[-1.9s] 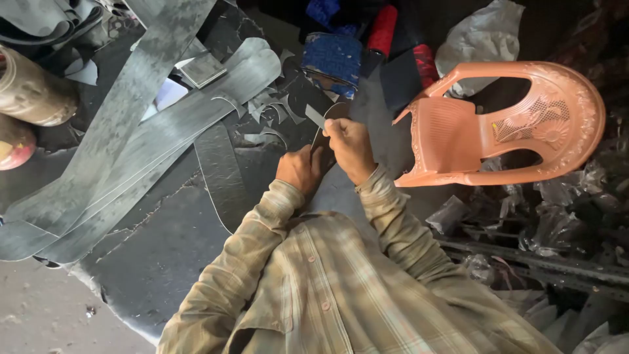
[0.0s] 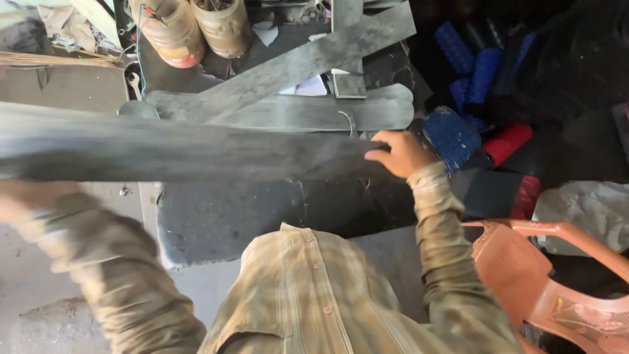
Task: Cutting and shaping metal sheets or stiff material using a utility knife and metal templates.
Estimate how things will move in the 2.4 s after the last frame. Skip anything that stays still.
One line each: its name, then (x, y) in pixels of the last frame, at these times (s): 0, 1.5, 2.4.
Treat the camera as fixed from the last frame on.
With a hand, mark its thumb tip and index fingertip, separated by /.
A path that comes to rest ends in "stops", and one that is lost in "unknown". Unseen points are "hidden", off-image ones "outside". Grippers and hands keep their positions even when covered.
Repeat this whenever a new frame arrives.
long grey strip with rounded ends: (197, 149) (290, 80) (290, 80)
long flexible mottled grey strip: (290, 69) (362, 76) (185, 227)
left hand: outside (294, 120)/(246, 59) (180, 253)/(189, 204)
right hand: (366, 155)/(372, 141) (499, 57)/(484, 35) (362, 150)/(373, 152)

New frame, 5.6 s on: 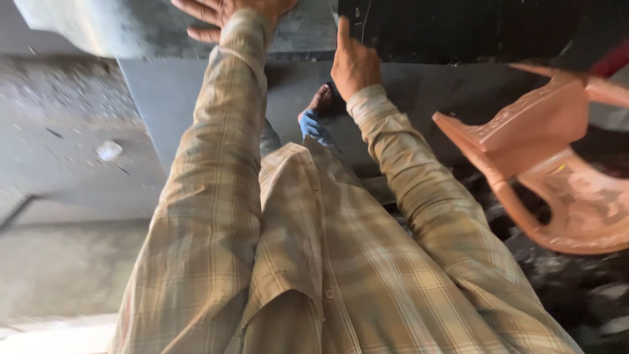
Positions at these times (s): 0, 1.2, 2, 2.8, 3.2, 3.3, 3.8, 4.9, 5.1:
yellow-handled utility knife: (337, 20) (339, 64) outside outside outside outside hidden hidden hidden
long flexible mottled grey strip: (187, 28) (245, 33) (239, 38) (378, 97) (390, 126) (393, 150) (399, 130) (418, 109) (411, 100)
left hand: (284, 10)/outside (314, 4)/outside (309, 32)/(292, 6) (389, 66)/(397, 64) (430, 106)/(442, 89) (432, 113)/(442, 91) (416, 102)/(416, 63) (416, 102)/(415, 27) (412, 108)/(402, 34)
right hand: (340, 46)/(345, 16) (313, 66)/(329, 62) (353, 66)/(355, 67) (402, 95)/(484, 72) (420, 121)/(450, 111) (430, 143)/(486, 126) (419, 123)/(453, 94) (449, 92)/(476, 64) (420, 98)/(452, 61)

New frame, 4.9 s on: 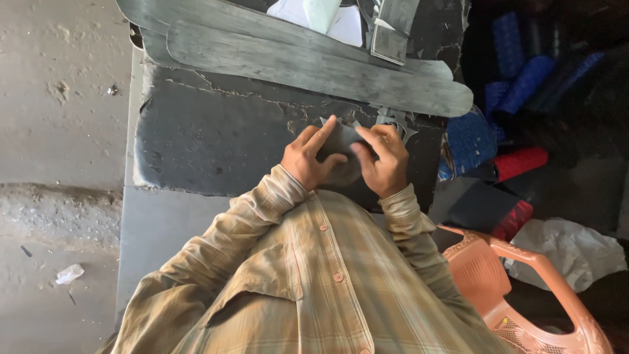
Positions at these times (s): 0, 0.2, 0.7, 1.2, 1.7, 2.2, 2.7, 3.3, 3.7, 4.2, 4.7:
yellow-handled utility knife: hidden hidden hidden hidden hidden hidden hidden hidden hidden (354, 120) (347, 131)
long flexible mottled grey strip: (341, 155) (338, 155) (339, 143) (335, 153) (341, 148) (335, 140) (342, 137) (329, 145) (314, 145) stops
left hand: (343, 159)/(332, 115) (341, 162)/(329, 123) (338, 157)/(331, 123) (336, 149)/(340, 146) (344, 150)/(342, 144) (342, 142)/(336, 138) (349, 133)/(341, 133) (340, 128)/(333, 125) (321, 119)/(319, 122) (309, 116)/(300, 125) (313, 120)/(310, 128)
right hand: (354, 143)/(359, 125) (342, 152)/(352, 130) (354, 150)/(360, 132) (348, 156)/(356, 147) (367, 152)/(374, 147) (362, 142)/(369, 139) (358, 137)/(364, 136) (367, 140)/(367, 134) (339, 158)/(349, 150) (349, 129)/(348, 131) (344, 132)/(350, 132)

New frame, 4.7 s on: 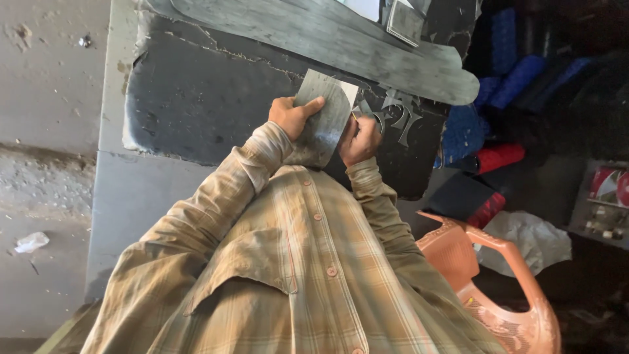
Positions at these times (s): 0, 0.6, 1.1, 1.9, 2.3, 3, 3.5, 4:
yellow-handled utility knife: (354, 117) (356, 118) (361, 118) (364, 107) (366, 124) hidden hidden hidden
long flexible mottled grey strip: (321, 123) (327, 123) (330, 122) (334, 123) (334, 121) (333, 113) (341, 121) (337, 125)
left hand: (321, 100)/(314, 107) (323, 102)/(309, 111) (327, 110)/(312, 117) (334, 116)/(317, 123) (329, 110)/(315, 118) (344, 118)/(340, 111) (340, 129)/(345, 118) (344, 131)/(342, 123)
right hand: (350, 117)/(356, 118) (351, 119)/(357, 124) (335, 123)/(356, 119) (357, 107)/(359, 99) (371, 125)/(366, 124) (339, 111)/(366, 118) (341, 125)/(371, 124) (348, 123)/(363, 124)

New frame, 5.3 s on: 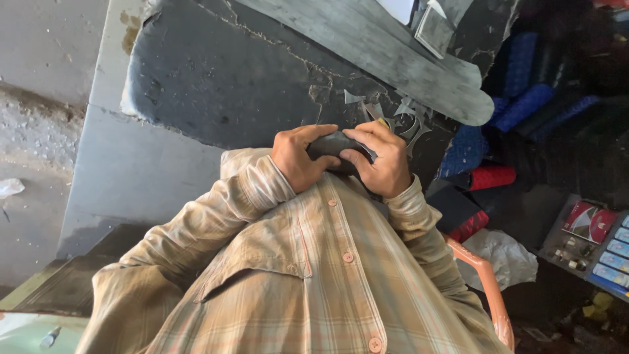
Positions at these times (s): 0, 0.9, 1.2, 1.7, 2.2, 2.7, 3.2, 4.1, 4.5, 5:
long flexible mottled grey strip: (337, 148) (338, 153) (336, 154) (347, 141) (338, 140) (341, 135) (340, 150) (354, 152) (349, 145) (347, 137)
left hand: (336, 161)/(335, 123) (343, 162)/(348, 138) (342, 164)/(346, 143) (345, 149)/(340, 123) (343, 151)/(339, 110) (343, 145)/(338, 117) (336, 142)/(334, 121) (344, 158)/(344, 146) (344, 158)/(337, 151) (337, 152)/(327, 138)
right hand: (343, 150)/(348, 129) (351, 161)/(360, 142) (352, 159)/(354, 145) (356, 142)/(363, 136) (344, 142)/(345, 117) (345, 136)/(348, 125) (344, 141)/(336, 122) (354, 148)/(354, 135) (338, 137)/(359, 143) (372, 138)/(372, 134)

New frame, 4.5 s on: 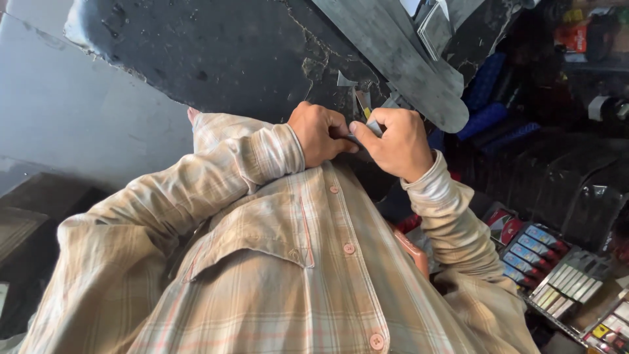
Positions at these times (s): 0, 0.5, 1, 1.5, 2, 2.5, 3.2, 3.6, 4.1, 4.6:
long flexible mottled grey strip: (362, 135) (363, 126) (360, 127) (365, 130) (356, 139) (338, 177) (342, 200) (361, 210) (371, 208) (391, 117)
left hand: (353, 147)/(346, 139) (347, 139)/(340, 122) (347, 127)/(359, 97) (352, 125)/(352, 95) (362, 135)/(346, 129) (368, 172)/(351, 165) (382, 211)/(371, 190) (383, 219)/(358, 185) (393, 219)/(381, 188) (411, 101)/(412, 74)
right hand: (354, 124)/(372, 135) (391, 133)/(390, 129) (369, 127)/(385, 108) (372, 145)/(378, 131) (378, 148)/(376, 149) (374, 192)/(372, 171) (406, 179)/(404, 177) (404, 171)/(403, 172) (442, 99)/(443, 103) (384, 141)/(375, 133)

